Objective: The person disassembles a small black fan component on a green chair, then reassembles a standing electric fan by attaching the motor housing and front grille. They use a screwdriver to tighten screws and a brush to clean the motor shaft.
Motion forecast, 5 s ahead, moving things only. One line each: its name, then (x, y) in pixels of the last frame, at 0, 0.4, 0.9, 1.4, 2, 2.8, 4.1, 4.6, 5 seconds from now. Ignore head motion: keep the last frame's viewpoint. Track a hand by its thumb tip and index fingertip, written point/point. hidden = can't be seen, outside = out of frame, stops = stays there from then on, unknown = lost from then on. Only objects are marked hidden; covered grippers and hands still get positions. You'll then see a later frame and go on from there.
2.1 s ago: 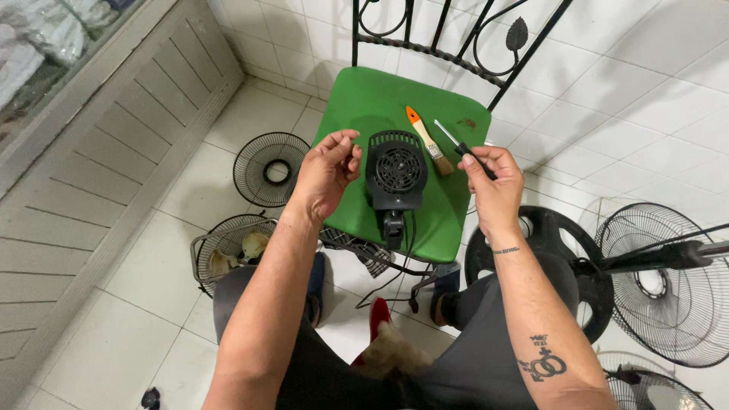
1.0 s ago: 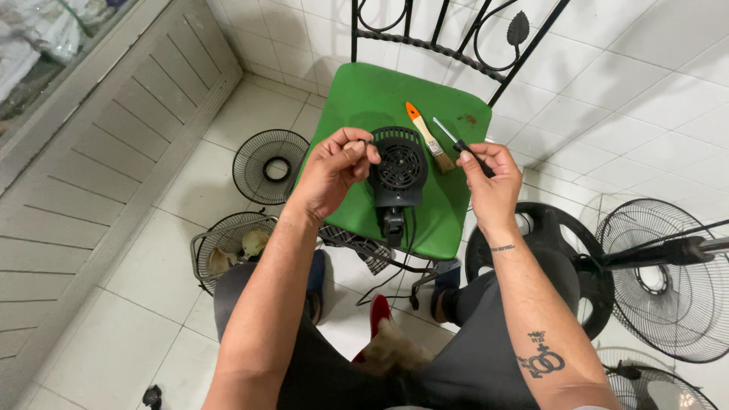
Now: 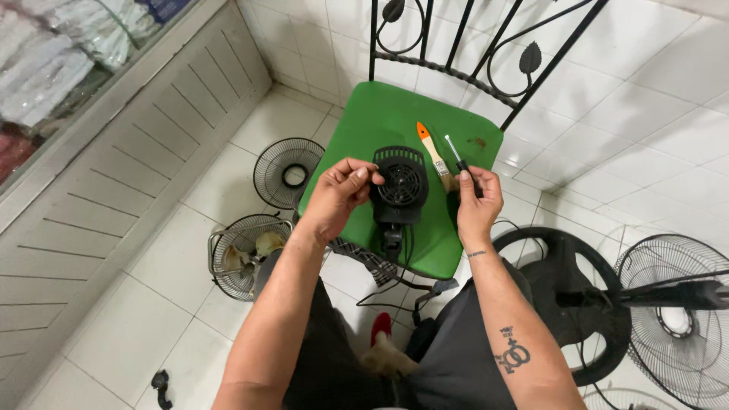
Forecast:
black-handled screwdriver: (462, 166) (462, 167) (463, 170) (474, 169) (436, 186) (430, 178) (418, 181) stops
left hand: (365, 168)/(372, 169) (386, 175)/(380, 176) (399, 187)/(396, 179) (397, 199)/(396, 189) (400, 198)/(395, 187) stops
right hand: (466, 173)/(470, 170) (462, 176)/(466, 172) (464, 176)/(469, 173) (478, 182)/(488, 173) (446, 193)/(448, 175) (434, 182)/(436, 165) (419, 186)/(423, 171) stops

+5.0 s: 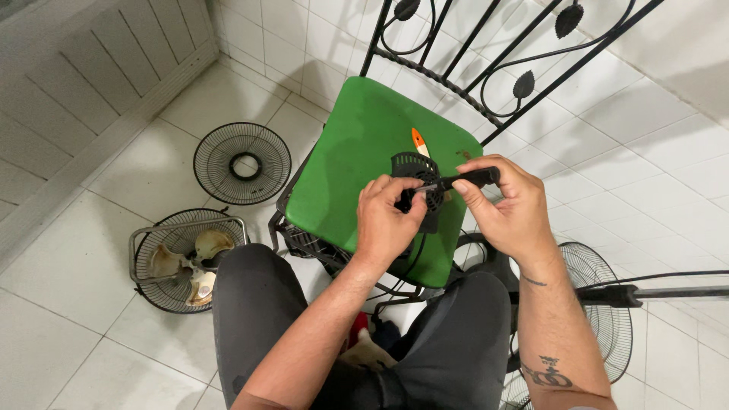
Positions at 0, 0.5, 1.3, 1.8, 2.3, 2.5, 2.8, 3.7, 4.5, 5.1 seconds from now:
black-handled screwdriver: (457, 180) (458, 178) (451, 169) (448, 168) (441, 159) (442, 155) (445, 152) (455, 152) (454, 177) (455, 177)
left hand: (421, 196)/(419, 185) (422, 195)/(418, 183) (424, 198)/(417, 181) (422, 193)/(420, 183) (420, 183)/(421, 176) (423, 182)/(424, 173) (421, 177)/(412, 168) (413, 216)/(401, 158) (419, 216)/(403, 164) (423, 216)/(407, 165)
right hand: (457, 183)/(465, 170) (456, 176)/(468, 168) (453, 163)/(466, 143) (453, 172)/(454, 143) (445, 164)/(437, 139) (440, 149)/(444, 126) (416, 156)/(457, 145) (427, 160)/(470, 153) (459, 184)/(479, 167) (465, 189)/(467, 168)

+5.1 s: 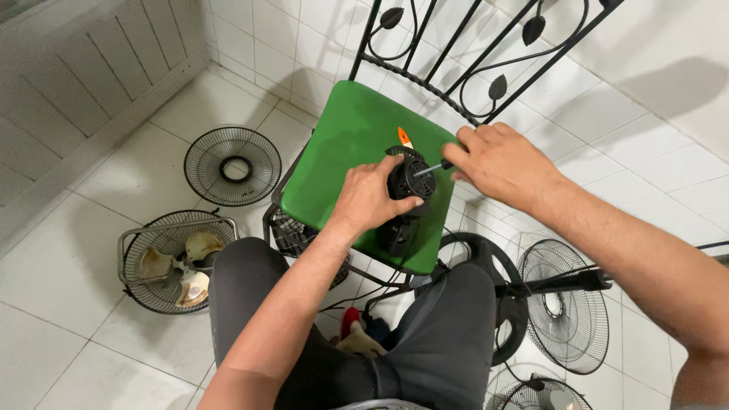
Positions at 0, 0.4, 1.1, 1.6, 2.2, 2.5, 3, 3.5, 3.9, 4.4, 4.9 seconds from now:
black-handled screwdriver: (445, 164) (437, 172) (438, 174) (440, 173) (438, 176) (439, 175) (435, 176) (427, 180) (427, 170) (449, 173) (406, 219)
black fan motor housing: (410, 186) (412, 188) (413, 189) (421, 189) (423, 191) (426, 190) (427, 190) (430, 190) (431, 187) (408, 179) (408, 179)
left hand: (417, 204)/(399, 157) (421, 207)/(404, 160) (420, 208)/(403, 162) (418, 210)/(404, 163) (417, 212)/(402, 165) (417, 211)/(402, 163) (416, 211)/(402, 164) (414, 212)/(398, 166) (410, 202)/(399, 156) (347, 162)/(358, 144) (383, 212)/(390, 160)
right hand: (455, 175)/(457, 156) (441, 178)/(453, 152) (441, 177)/(462, 168) (447, 181)/(452, 164) (461, 175)/(447, 164) (461, 178)/(445, 168) (457, 179)/(449, 168) (453, 181)/(446, 174) (435, 179)/(439, 166) (440, 177)/(452, 165) (388, 218)/(390, 211)

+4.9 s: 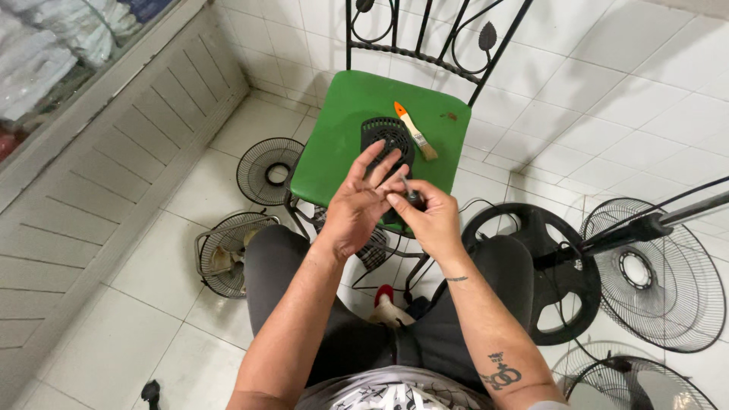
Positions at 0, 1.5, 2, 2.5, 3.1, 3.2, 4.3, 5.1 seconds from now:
black-handled screwdriver: (412, 196) (421, 194) (421, 196) (425, 178) (399, 146) (399, 147) (397, 136) (421, 156)
black fan motor housing: (386, 146) (386, 146) (386, 146) (386, 146) (372, 160) stops
left hand: (383, 193)/(381, 142) (399, 205)/(401, 192) (391, 202)/(391, 189) (393, 202)/(387, 163) (394, 187)/(373, 142) (395, 187)/(373, 143) (395, 185)/(374, 145) (398, 178)/(391, 163)
right hand: (394, 199)/(395, 192) (407, 196)/(409, 209) (402, 200)/(402, 211) (405, 185)/(406, 190) (396, 166)/(400, 165) (398, 167)/(402, 164) (404, 144)/(407, 152) (432, 163)/(421, 151)

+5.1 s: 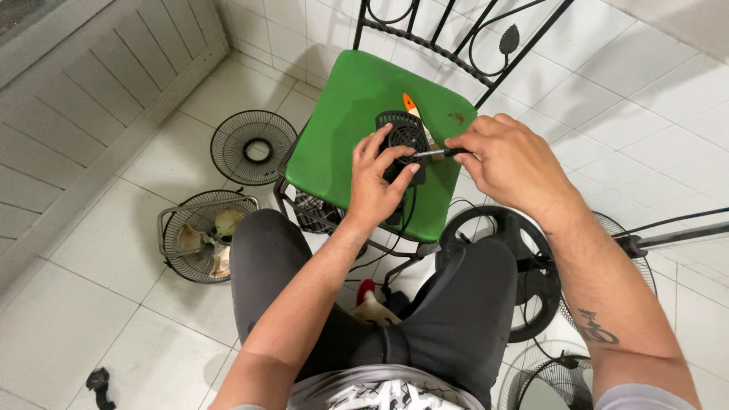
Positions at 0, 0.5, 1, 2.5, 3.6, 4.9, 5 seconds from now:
black-handled screwdriver: (450, 151) (445, 153) (420, 155) (443, 147) (443, 150) (461, 182) (460, 182)
black fan motor housing: (403, 147) (404, 147) (398, 147) (408, 152) (411, 152) (410, 161) (411, 161)
left hand: (415, 170)/(410, 153) (416, 170)/(411, 153) (415, 168)/(409, 153) (424, 171)/(407, 147) (427, 176)/(413, 150) (418, 192)/(425, 147) (420, 191)/(426, 147)
right hand: (460, 160)/(451, 146) (456, 160)/(449, 147) (447, 154)/(442, 143) (449, 159)/(456, 143) (449, 160)/(459, 142) (460, 193)/(465, 177) (459, 191)/(465, 177)

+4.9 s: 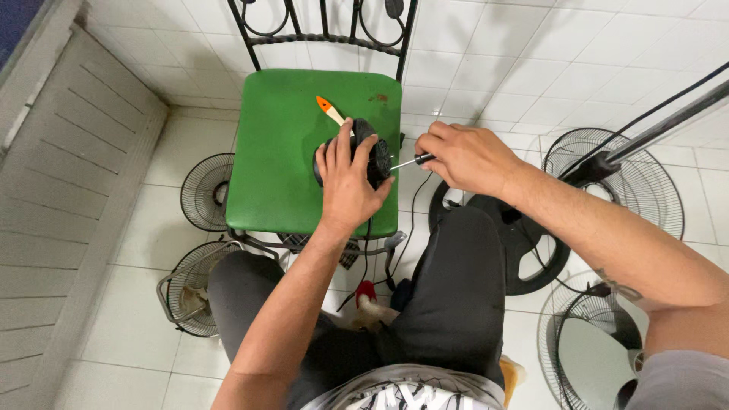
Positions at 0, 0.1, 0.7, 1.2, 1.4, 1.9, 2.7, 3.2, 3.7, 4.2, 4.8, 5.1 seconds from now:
black-handled screwdriver: (423, 158) (422, 159) (404, 161) (400, 157) (393, 156) (397, 153) (393, 153) (389, 155) (389, 151) (386, 147) (413, 141) (412, 130)
black fan motor housing: (364, 158) (365, 158) (369, 153) (369, 151) (369, 153) (368, 151) (367, 149) (366, 149) (365, 151) (360, 149) (334, 163) (312, 149)
left hand: (389, 183)/(374, 138) (389, 181)/(373, 138) (387, 175)/(362, 133) (387, 173)/(357, 131) (389, 172)/(357, 130) (387, 171)/(356, 129) (385, 170)/(352, 126) (384, 171)/(352, 127) (384, 171)/(350, 128) (380, 169)/(353, 124) (354, 169)/(318, 132) (328, 158)/(302, 121)
right hand: (425, 170)/(425, 151) (424, 168)/(425, 152) (413, 168)/(428, 157) (416, 162)/(421, 148) (423, 156)/(418, 147) (415, 154)/(418, 144) (410, 156)/(417, 144) (402, 156)/(413, 143) (421, 145)/(403, 134) (407, 154)/(406, 146) (407, 153)/(414, 139) (417, 138)/(415, 119)

